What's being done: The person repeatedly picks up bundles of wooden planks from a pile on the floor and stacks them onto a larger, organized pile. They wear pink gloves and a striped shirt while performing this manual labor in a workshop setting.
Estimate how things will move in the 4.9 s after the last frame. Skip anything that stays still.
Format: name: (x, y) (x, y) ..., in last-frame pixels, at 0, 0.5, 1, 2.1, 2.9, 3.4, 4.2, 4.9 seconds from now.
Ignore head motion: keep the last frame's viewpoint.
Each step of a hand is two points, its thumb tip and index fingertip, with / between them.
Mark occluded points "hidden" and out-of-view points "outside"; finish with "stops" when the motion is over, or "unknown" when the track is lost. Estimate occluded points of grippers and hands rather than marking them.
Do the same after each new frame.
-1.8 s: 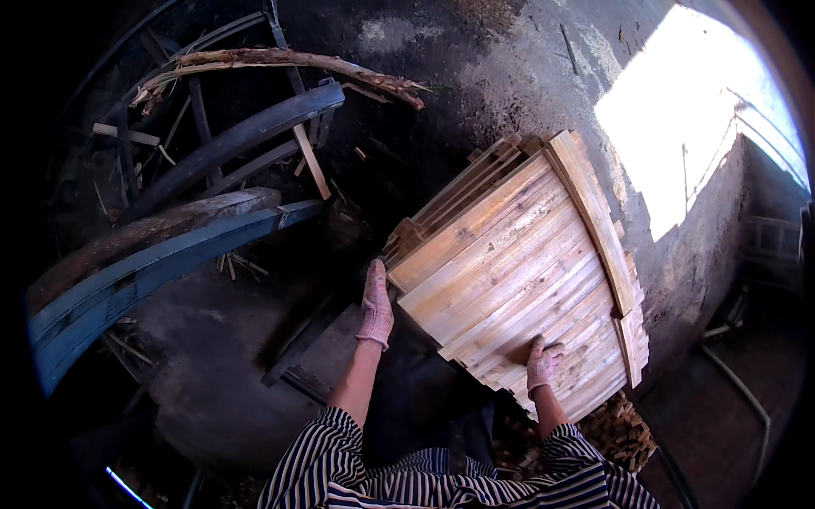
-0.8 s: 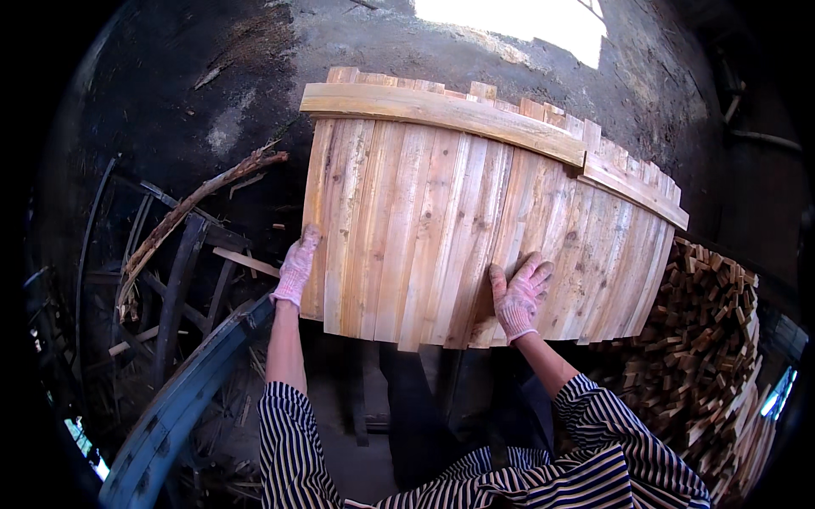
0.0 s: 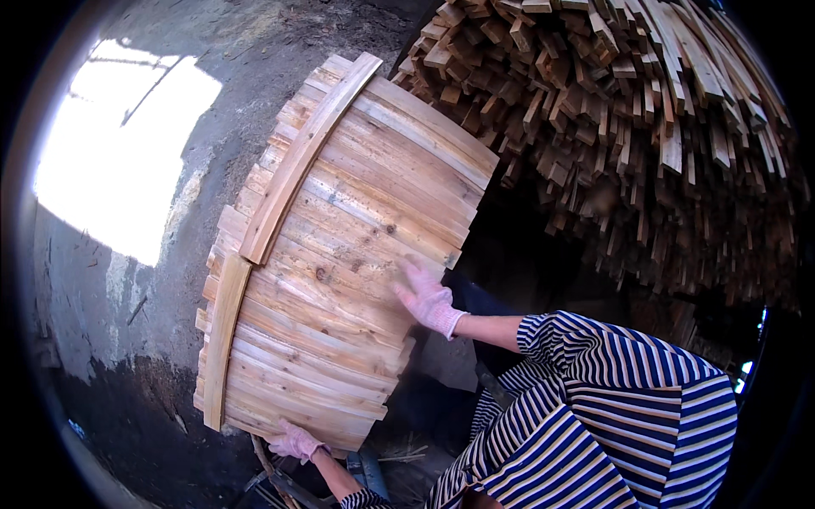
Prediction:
left hand: (280, 420)/(266, 442) (367, 326)/(358, 328) (328, 405)/(324, 409) (370, 307)/(369, 320) (435, 179)/(427, 162) (426, 177)/(424, 150) (453, 157)/(462, 130) (747, 155)/(721, 130)
right hand: (395, 287)/(400, 260) (512, 215)/(504, 235) (467, 252)/(448, 263) outside/(620, 4) unknown

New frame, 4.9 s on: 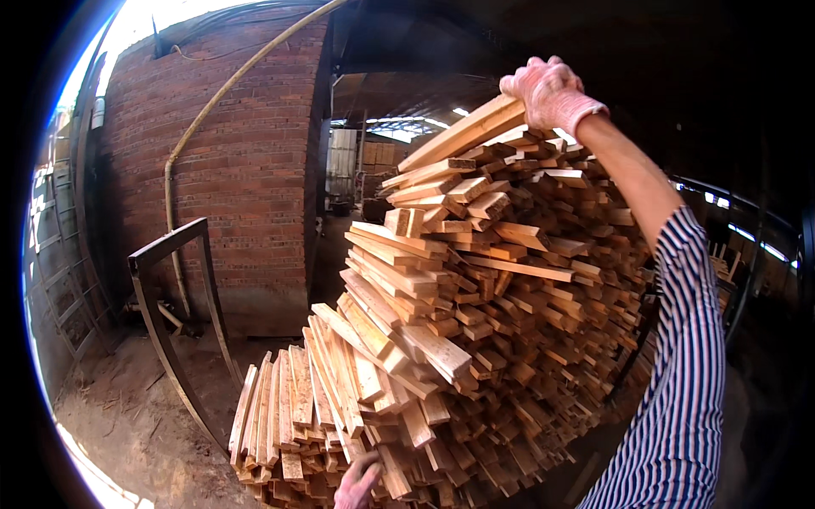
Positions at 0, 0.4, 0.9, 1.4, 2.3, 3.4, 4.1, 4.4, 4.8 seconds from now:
small bundle of wooden slats: (465, 132) (555, 256) (473, 354) (304, 433) (380, 484) hidden hidden hidden hidden
wooden plank: hidden hidden hidden (449, 162) (550, 230) hidden outside outside outside
left hand: (381, 469)/(377, 453) (476, 215)/(528, 214) (431, 378)/(462, 337) (340, 456)/(340, 419) (381, 503)/(389, 470) unknown
right hand: (538, 109)/(528, 96) (613, 355)/(619, 332) (502, 481)/(510, 389) (486, 130)/(503, 129) (550, 303)/(552, 286) unknown

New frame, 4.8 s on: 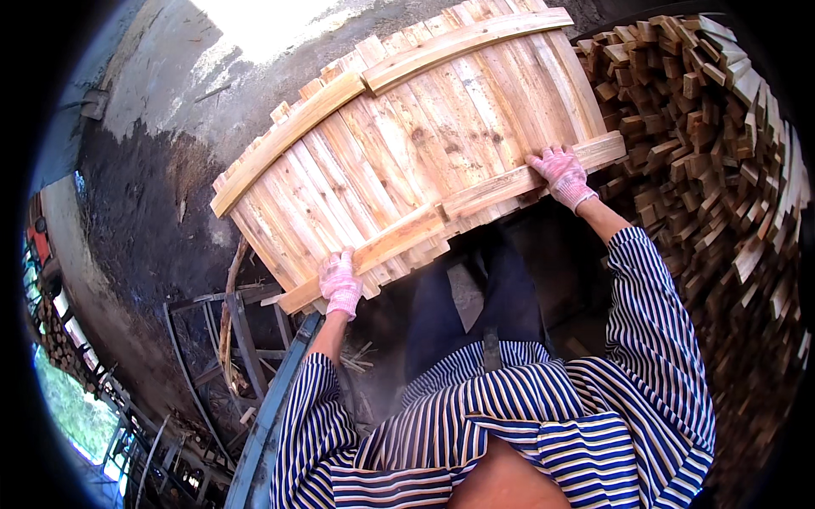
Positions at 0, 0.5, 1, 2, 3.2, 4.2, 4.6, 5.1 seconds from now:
wooden plank: (535, 176) (588, 163) (452, 302) (503, 225) (536, 175) (587, 179) stops
left hand: (355, 276)/(350, 253) (361, 274)/(353, 248) (358, 282)/(351, 255) (357, 277)/(347, 248) (355, 280)/(348, 249) (433, 178)/(420, 148) unknown
right hand: (544, 185)/(529, 158) (587, 205)/(596, 179) (431, 306)/(438, 295) (480, 238)/(489, 222) (529, 174)/(517, 169) unknown

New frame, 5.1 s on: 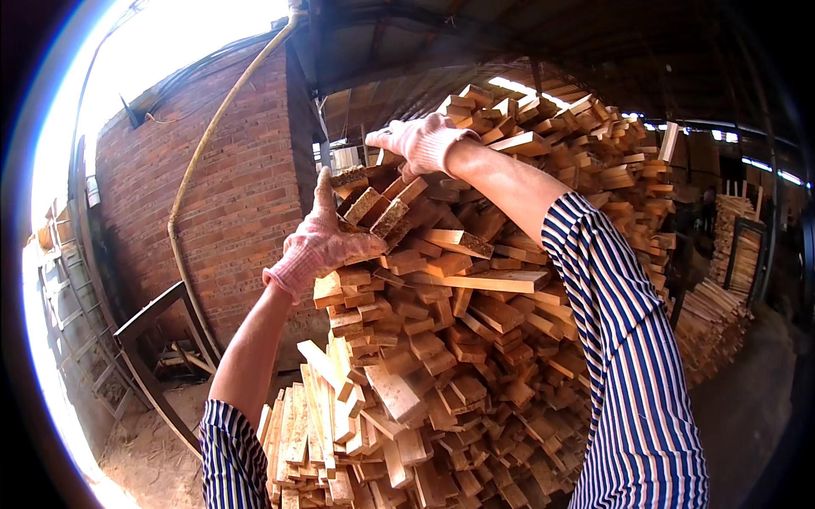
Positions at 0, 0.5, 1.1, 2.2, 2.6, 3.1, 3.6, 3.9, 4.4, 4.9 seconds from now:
bundle of wooden planks: (360, 178) (340, 172) (345, 167) (343, 242) (356, 329) (364, 408) hidden hidden hidden hidden
left hand: (373, 237)/(329, 176) (350, 191)/(326, 156) (367, 197)/(345, 151) (284, 200)/(323, 177) (338, 328)/(381, 328) outside/(324, 501) unknown
right hand: (401, 181)/(373, 140) (385, 188)/(361, 144) (384, 174)/(374, 129) (360, 263)/(341, 203) (455, 437)/(466, 307) outside/(353, 492) unknown

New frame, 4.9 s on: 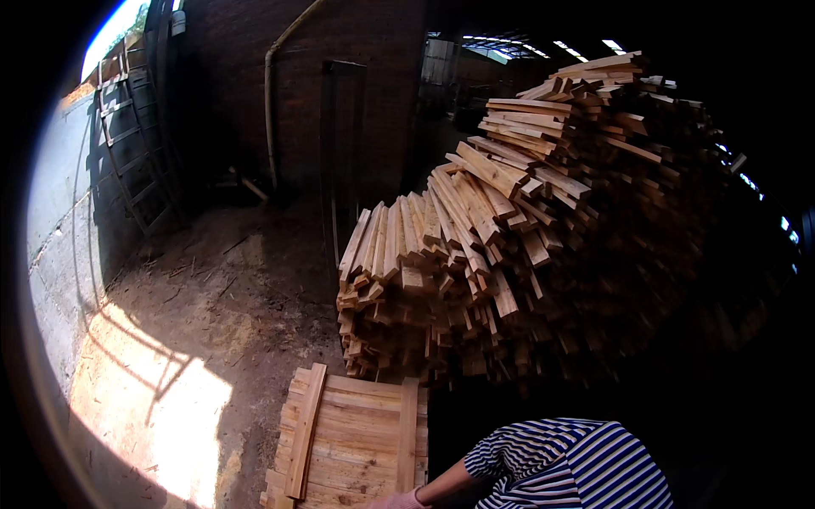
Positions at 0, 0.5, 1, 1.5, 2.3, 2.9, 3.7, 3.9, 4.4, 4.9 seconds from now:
bundle of wooden planks: (538, 92) (538, 92) (520, 91) (519, 96) (548, 113) (540, 148) (533, 156) (538, 182) (485, 208) (312, 305)
left hand: (279, 500)/(266, 504) (345, 296)/(332, 293) (542, 63)/(550, 88) (553, 72)/(557, 81) (565, 63)/(570, 88) (585, 113)/(569, 114) (586, 124)/(571, 127) (592, 152)/(562, 145) (561, 236)/(492, 207) (422, 393)/(311, 354)
right hand: outside/(352, 492) (569, 168)/(594, 132) (582, 97)/(570, 65) (586, 95)/(557, 69) (628, 117)/(616, 91) (640, 135)/(612, 134) (596, 123)/(572, 129) (616, 148)/(582, 154) (547, 240)/(528, 211) (401, 377)/(356, 343)

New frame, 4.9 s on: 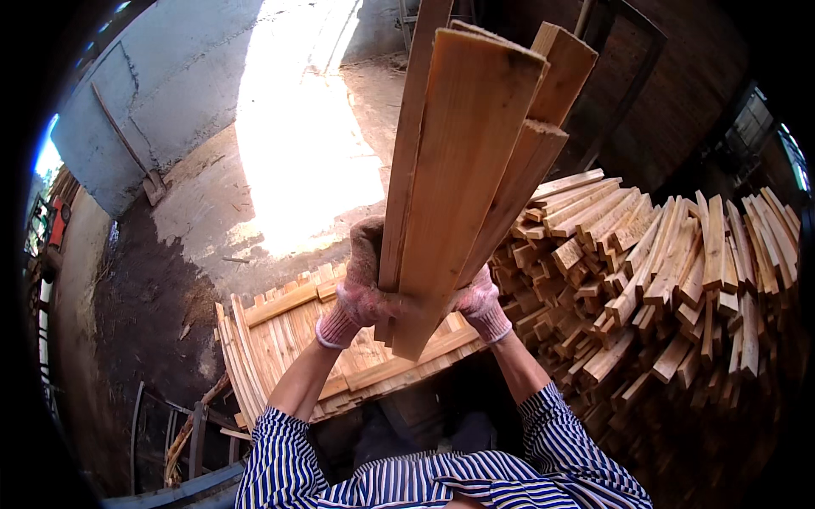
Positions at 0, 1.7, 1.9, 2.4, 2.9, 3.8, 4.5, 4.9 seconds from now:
bundle of wooden planks: (456, 191) hidden hidden hidden hidden hidden (416, 310) (416, 310)
bundle of wooden planks: hidden hidden hidden hidden (792, 228) (773, 265) (739, 333) (475, 202)
left hand: (412, 327)/(387, 216) (468, 239)/(453, 231) (659, 196)/(652, 178) unknown
right hand: (434, 304)/(443, 246) (604, 354)/(646, 334) unknown

